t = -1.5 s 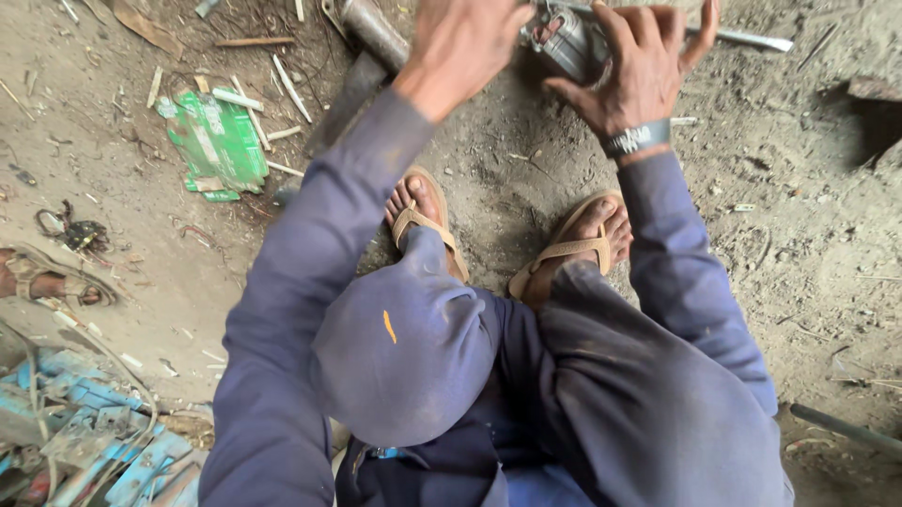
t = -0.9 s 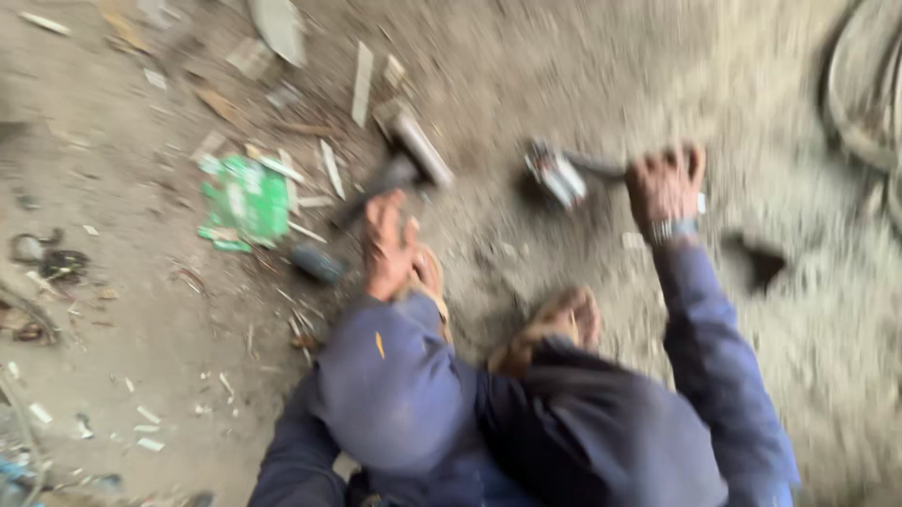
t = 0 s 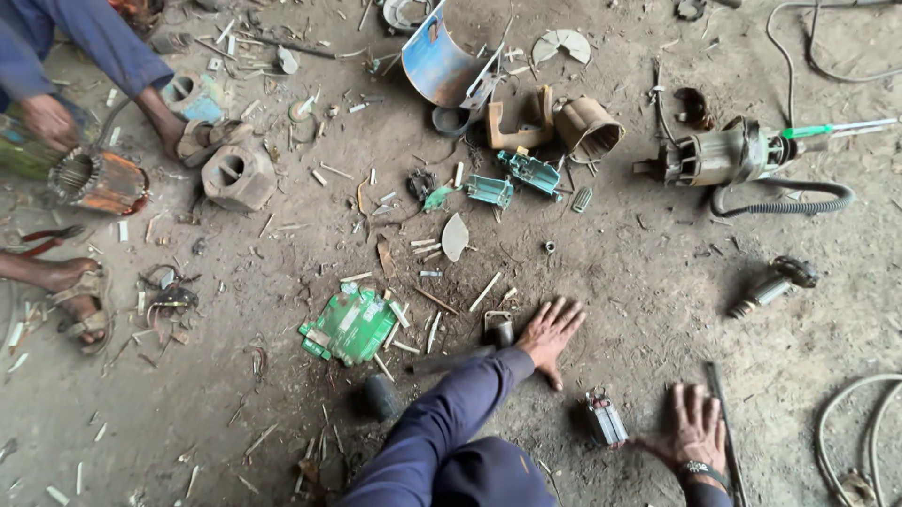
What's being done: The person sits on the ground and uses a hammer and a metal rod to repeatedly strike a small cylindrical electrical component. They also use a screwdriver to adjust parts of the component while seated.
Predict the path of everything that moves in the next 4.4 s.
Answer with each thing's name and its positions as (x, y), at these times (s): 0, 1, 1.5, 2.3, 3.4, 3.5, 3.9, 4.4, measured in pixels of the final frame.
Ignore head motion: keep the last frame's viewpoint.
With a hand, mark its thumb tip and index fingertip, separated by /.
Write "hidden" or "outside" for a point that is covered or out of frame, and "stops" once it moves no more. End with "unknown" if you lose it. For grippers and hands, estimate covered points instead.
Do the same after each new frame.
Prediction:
metal hammer: (482, 345) (496, 352) (491, 351) (483, 350) (525, 368) (548, 399) (643, 500) (509, 367)
long metal rod: (726, 430) (716, 414) (767, 422) (678, 456) (618, 454) (609, 444) (635, 461) (667, 481)
left hand: (554, 399)/(586, 316) (504, 359)/(507, 343) (472, 368)/(476, 343) (474, 369)/(477, 339) (502, 398)/(498, 380) (529, 429)/(533, 403) (598, 476)/(602, 452) (492, 381)/(490, 369)
right hand: (630, 445)/(679, 384) (699, 410)/(717, 399) (762, 413)/(781, 403) (683, 457)/(699, 449) (621, 450)/(623, 444) (618, 452)/(617, 440) (604, 443)/(603, 421) (683, 473)/(677, 464)

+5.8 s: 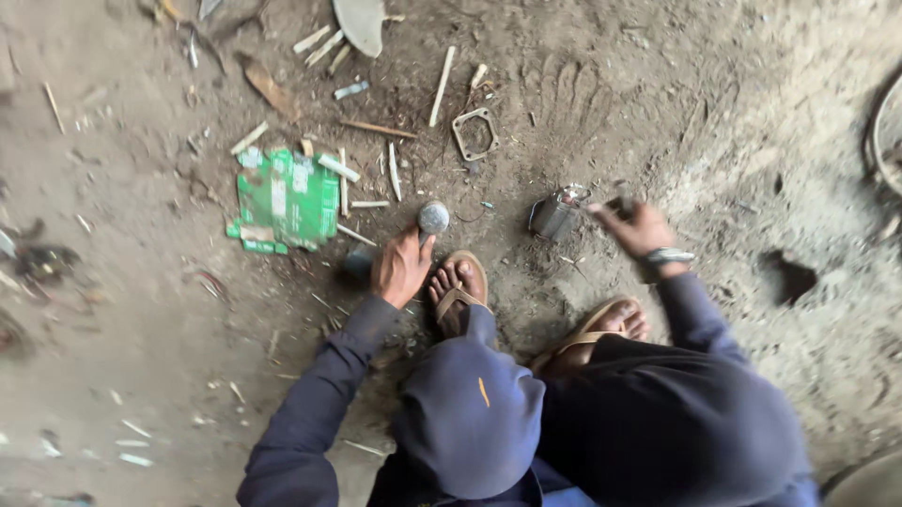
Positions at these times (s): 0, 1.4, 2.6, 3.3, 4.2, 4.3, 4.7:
metal hammer: (430, 225) (415, 230) (451, 254) (455, 262) stops
long metal rod: (609, 207) (862, 192) (627, 270) (607, 281) (612, 285) stops
left hand: (431, 235)/(417, 233) (417, 249)/(410, 249) (450, 279)/(434, 261) (459, 287)/(436, 268) (455, 288)/(428, 263) (454, 288)/(427, 265) (455, 291)/(431, 272)
right hand: (594, 209)/(608, 213) outside/(876, 188) (637, 313)/(631, 302) (619, 330)/(603, 316) (626, 337)/(597, 316) (625, 340)/(598, 319) (627, 346)/(602, 323)

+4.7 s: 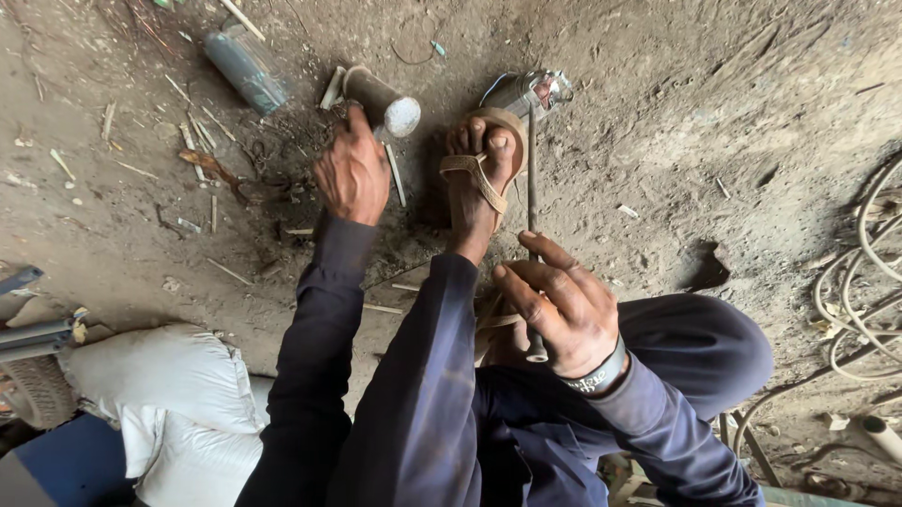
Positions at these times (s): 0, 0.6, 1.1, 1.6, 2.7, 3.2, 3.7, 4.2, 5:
metal hammer: (375, 107) (380, 109) (380, 111) (382, 112) (382, 113) (383, 113) (341, 295) (305, 316) (308, 313)
long metal rod: (533, 228) (531, 224) (532, 218) (527, 219) (530, 216) (530, 214) (507, 181) (498, 166) (508, 179)
left hand: (374, 146)/(349, 109) (373, 140)/(353, 107) (374, 142)/(355, 110) (375, 143)/(355, 110) (374, 142)/(355, 113) (376, 145)/(358, 120) (343, 317)/(327, 310) (342, 337)/(340, 320) (348, 324)/(345, 315)
right hand: (514, 296)/(498, 265) (507, 288)/(496, 258) (507, 286)/(497, 257) (496, 290)/(492, 262) (496, 292)/(495, 261) (506, 283)/(491, 249) (495, 221)/(471, 190) (484, 211)/(460, 183) (491, 231)/(465, 199)

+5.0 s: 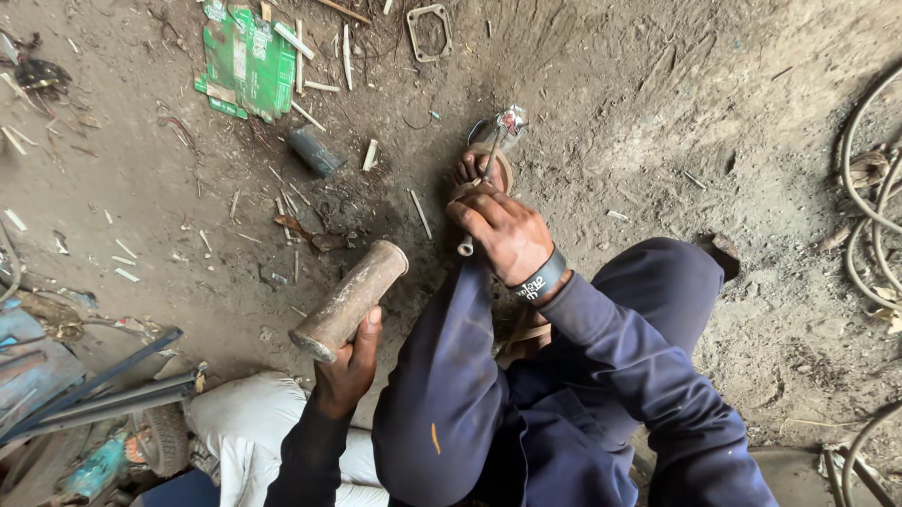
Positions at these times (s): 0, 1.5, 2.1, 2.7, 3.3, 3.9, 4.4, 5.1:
metal hammer: (348, 304) (366, 176) (384, 179) (522, 126) (437, 180) (375, 301) (404, 277) (342, 181)
long metal rod: (483, 186) (530, 104) (548, 96) (524, 120) (503, 141) (468, 173) (477, 181) (511, 179)
left hand: (377, 312)/(377, 309) (382, 212)/(383, 178) (402, 203)/(402, 169) (496, 155)/(477, 130) (430, 219)/(408, 209) (396, 304)/(389, 279) (415, 292)/(412, 275) (379, 182)/(336, 179)
right hand: (479, 229)/(453, 204) (518, 90)/(507, 87) (543, 84)/(531, 84) (517, 127)/(510, 117) (497, 150)/(496, 128) (467, 201)/(450, 180) (473, 205)/(455, 183) (505, 201)/(498, 180)

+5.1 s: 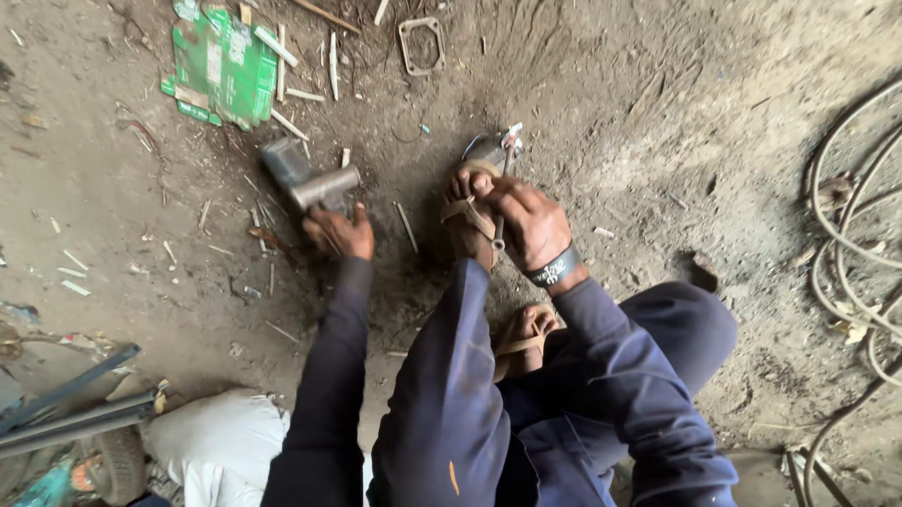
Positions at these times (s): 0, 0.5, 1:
long metal rod: (503, 197) (690, 128) (700, 138)
left hand: (362, 193)/(317, 189) (488, 172)/(461, 141) (525, 153)/(511, 124)
right hand: (497, 218)/(491, 198) (753, 104)/(734, 109) (735, 158)/(721, 156)

